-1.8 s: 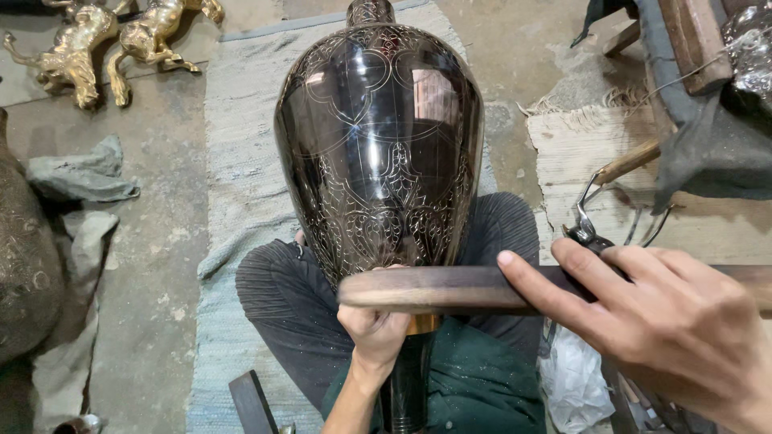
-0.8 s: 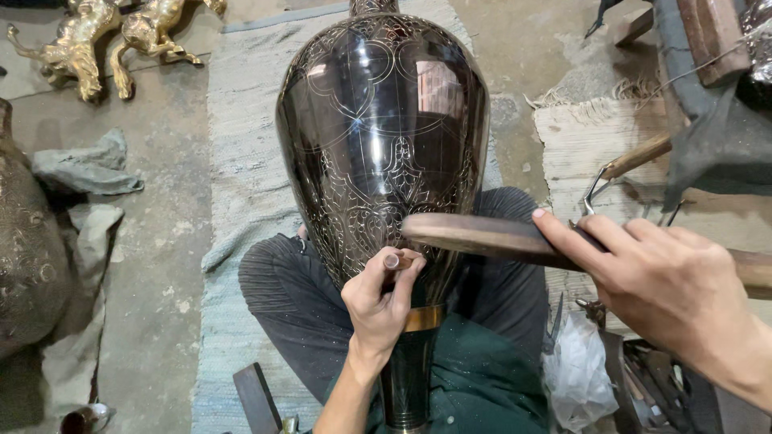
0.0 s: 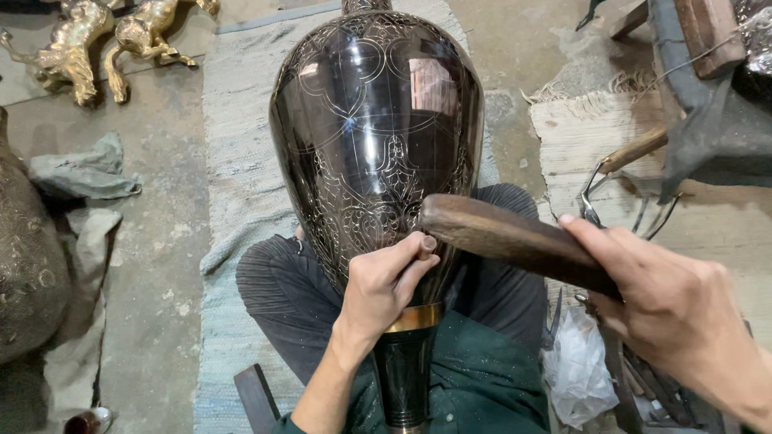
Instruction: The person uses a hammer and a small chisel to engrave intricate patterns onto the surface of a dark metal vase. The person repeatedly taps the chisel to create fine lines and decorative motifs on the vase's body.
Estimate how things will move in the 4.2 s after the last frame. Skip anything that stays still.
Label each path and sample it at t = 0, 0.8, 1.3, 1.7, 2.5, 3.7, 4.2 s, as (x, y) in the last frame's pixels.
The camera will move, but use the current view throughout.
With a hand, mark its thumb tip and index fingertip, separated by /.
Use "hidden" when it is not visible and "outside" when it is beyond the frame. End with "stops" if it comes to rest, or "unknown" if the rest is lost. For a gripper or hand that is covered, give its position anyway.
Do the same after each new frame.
flat wooden mallet stick: (557, 253) (586, 291) (555, 313) (533, 310) (565, 303) (551, 236) (543, 250)
small orange-handled chisel: (426, 246) (453, 255) (466, 233) (472, 247) (435, 222) (420, 247) hidden
left hand: (433, 259)/(429, 239) (450, 274)/(461, 244) (458, 263)/(480, 227) (463, 265)/(492, 232) (437, 241)/(441, 206) (433, 252)/(422, 247) (427, 262)/(421, 251)
right hand: (595, 294)/(571, 216) (561, 309)/(595, 260) (535, 345)/(561, 301) (525, 338)/(545, 295) (548, 333)/(577, 290) (585, 247)/(570, 190) (581, 256)/(564, 200)

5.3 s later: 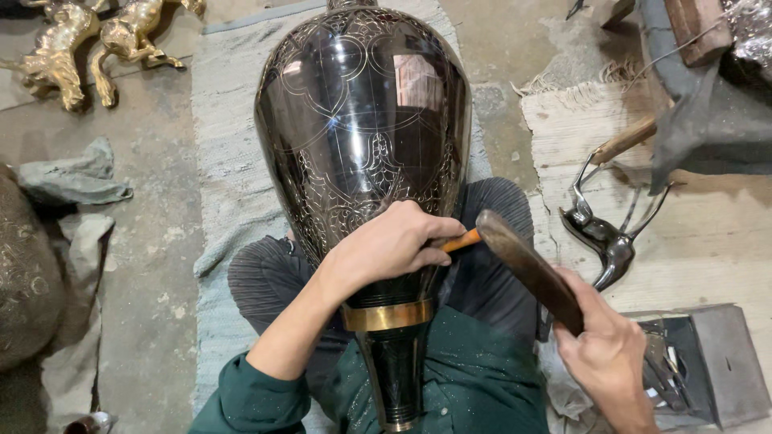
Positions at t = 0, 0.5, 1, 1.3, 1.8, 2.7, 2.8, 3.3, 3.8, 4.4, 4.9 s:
flat wooden mallet stick: (543, 283) (554, 312) (593, 314) (536, 279) (562, 215) (529, 225) (533, 218) (544, 211) (583, 225) (588, 273) (584, 293)
small orange-handled chisel: (458, 241) (468, 262) (376, 211) (391, 219) (395, 219) (396, 212) (395, 212) (408, 218) (422, 227) (429, 242) (431, 249)
left hand: (450, 262)/(464, 232) (448, 276)/(473, 259) (389, 231)/(381, 187) (400, 237)/(393, 201) (404, 239)/(400, 198) (405, 233)/(400, 192) (403, 233)/(397, 194) (409, 237)/(415, 200) (417, 249)/(432, 208) (418, 259)/(443, 226) (420, 265)/(446, 233)
right hand: (560, 325)/(563, 276) (525, 329)/(548, 304) (525, 331)/(568, 301) (504, 322)/(510, 298) (545, 247)/(563, 213) (562, 258)/(542, 209) (570, 251)/(550, 199) (570, 249)/(563, 194) (565, 277)/(577, 231) (560, 299)/(576, 272) (553, 317)/(571, 287)

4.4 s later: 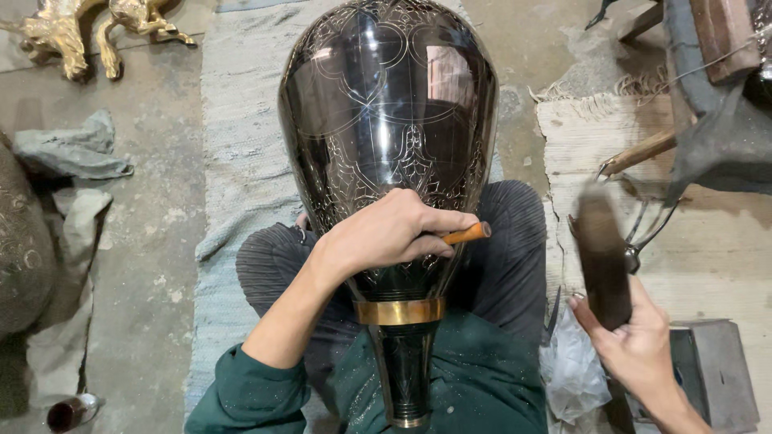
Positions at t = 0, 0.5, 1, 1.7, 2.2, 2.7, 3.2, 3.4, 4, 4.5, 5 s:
flat wooden mallet stick: (607, 277) (602, 296) (576, 284) (566, 206) (564, 207) (565, 218) (557, 239) (565, 219) (550, 229) (578, 248) (581, 248)
small orange-handled chisel: (463, 235) (464, 242) (427, 211) (423, 218) (417, 228) (408, 238) (412, 228) (414, 224) (419, 222) (422, 220) (442, 226)
left hand: (451, 251)/(479, 220) (452, 257)/(481, 227) (436, 226)/(433, 190) (433, 228)/(419, 219) (429, 233)/(417, 228) (426, 232)/(418, 223) (412, 238)/(405, 211) (426, 234)/(417, 209) (433, 241)/(423, 238) (428, 239)/(426, 205) (441, 247)/(453, 211)
right hand: (577, 301)/(595, 276) (570, 319)/(589, 291) (577, 312)/(586, 269) (644, 236)/(603, 177) (638, 232)/(597, 166) (653, 238)/(603, 173) (637, 269)/(594, 208) (621, 257)/(597, 198) (651, 248)/(598, 193) (615, 286)/(599, 229) (593, 280)/(596, 230)

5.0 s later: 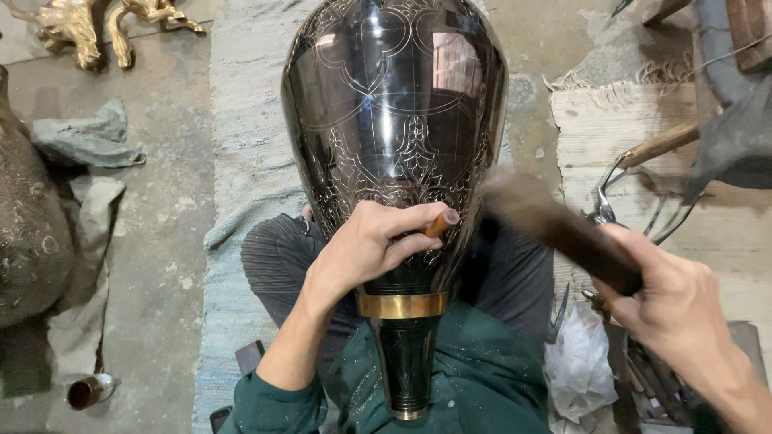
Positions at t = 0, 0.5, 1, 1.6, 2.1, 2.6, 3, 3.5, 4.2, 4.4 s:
flat wooden mallet stick: (585, 247) (567, 256) (600, 217) (579, 235) (535, 222) (502, 222) (553, 209) (564, 208) (557, 294) (574, 292)
small orange-handled chisel: (439, 224) (447, 228) (433, 218) (438, 225) (383, 249) (379, 242) (376, 237) (415, 231) (469, 246) (468, 246)
left hand: (437, 246)/(450, 209) (440, 247)/(455, 213) (434, 238)/(441, 202) (437, 245)/(448, 211) (409, 243)/(397, 239) (404, 248)/(396, 240) (399, 238)/(384, 217) (428, 238)/(418, 225) (458, 261)/(489, 232) (455, 258)/(486, 229)
right hand: (597, 281)/(602, 230) (597, 306)/(595, 248) (595, 261)/(603, 215) (623, 266)/(610, 223) (601, 235)/(574, 175) (596, 238)/(549, 175) (615, 240)/(595, 174) (607, 243)/(599, 191) (563, 318)/(578, 288) (558, 316)/(578, 287)

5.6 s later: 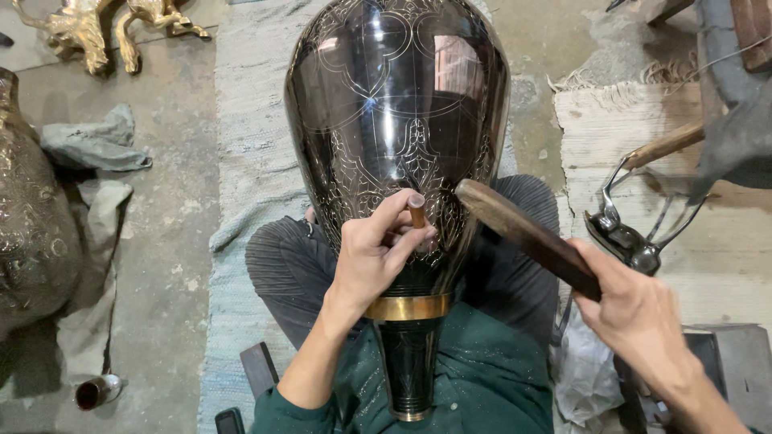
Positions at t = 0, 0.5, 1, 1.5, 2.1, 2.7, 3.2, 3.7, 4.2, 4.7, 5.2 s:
flat wooden mallet stick: (555, 253) (575, 254) (623, 236) (558, 233) (556, 238) (552, 219) (570, 208) (610, 259) (597, 283) (561, 300) (601, 267)
small orange-handled chisel: (417, 215) (448, 227) (452, 226) (406, 236) (402, 238) (409, 231) (416, 224) (456, 229) (457, 232) (442, 228) (447, 236)
left hand: (425, 228)/(418, 194) (448, 243)/(465, 200) (447, 245)/(464, 205) (422, 238)/(414, 220) (416, 242)/(404, 234) (420, 231)/(413, 219) (428, 236)/(417, 223) (451, 250)/(465, 215) (450, 251)/(461, 214) (441, 253)/(452, 211) (442, 258)/(458, 219)
right hand: (579, 297)/(572, 241) (623, 297)/(607, 239) (610, 285)/(628, 233) (641, 267)/(596, 201) (654, 261)/(598, 199) (616, 240)/(592, 173) (628, 231)/(602, 167) (614, 298)/(619, 244) (590, 313)/(606, 263) (552, 329)/(572, 287) (577, 298)/(598, 252)

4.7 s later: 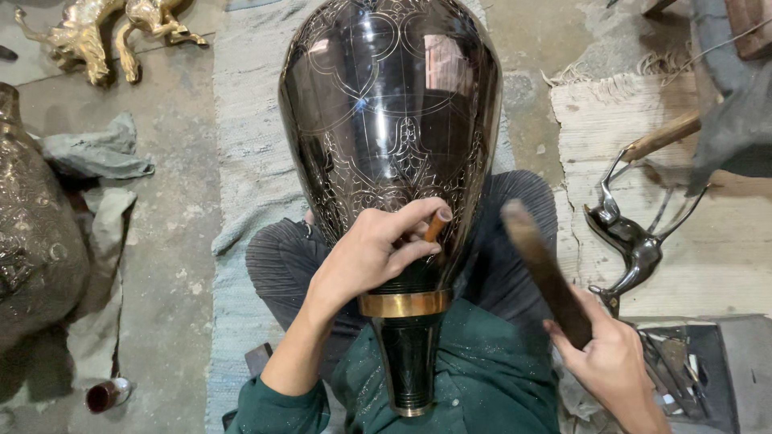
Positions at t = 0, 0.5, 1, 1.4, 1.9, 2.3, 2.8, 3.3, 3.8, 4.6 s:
flat wooden mallet stick: (558, 295) (596, 261) (570, 288) (584, 322) (525, 312) (544, 311) (600, 269) (519, 238) (538, 204) (546, 237)
small orange-handled chisel: (435, 225) (441, 232) (456, 246) (462, 265) (457, 248) (464, 266) (419, 241) (395, 243) (374, 244) (397, 236)
left hand: (435, 250)/(445, 208) (436, 254)/(451, 216) (445, 263)/(471, 231) (450, 279)/(483, 256) (447, 263)/(478, 235) (448, 282)/(481, 258) (422, 260)/(429, 225) (397, 255)/(385, 254) (396, 247)/(369, 225) (408, 246)/(402, 219)
right hand: (549, 325)/(569, 282) (573, 293)/(593, 247) (574, 323)/(587, 277) (550, 343)/(571, 329) (536, 355)/(545, 313) (553, 337)/(565, 305) (608, 295)/(625, 243) (604, 266)/(559, 192) (615, 236)/(560, 166) (608, 268)/(574, 206)

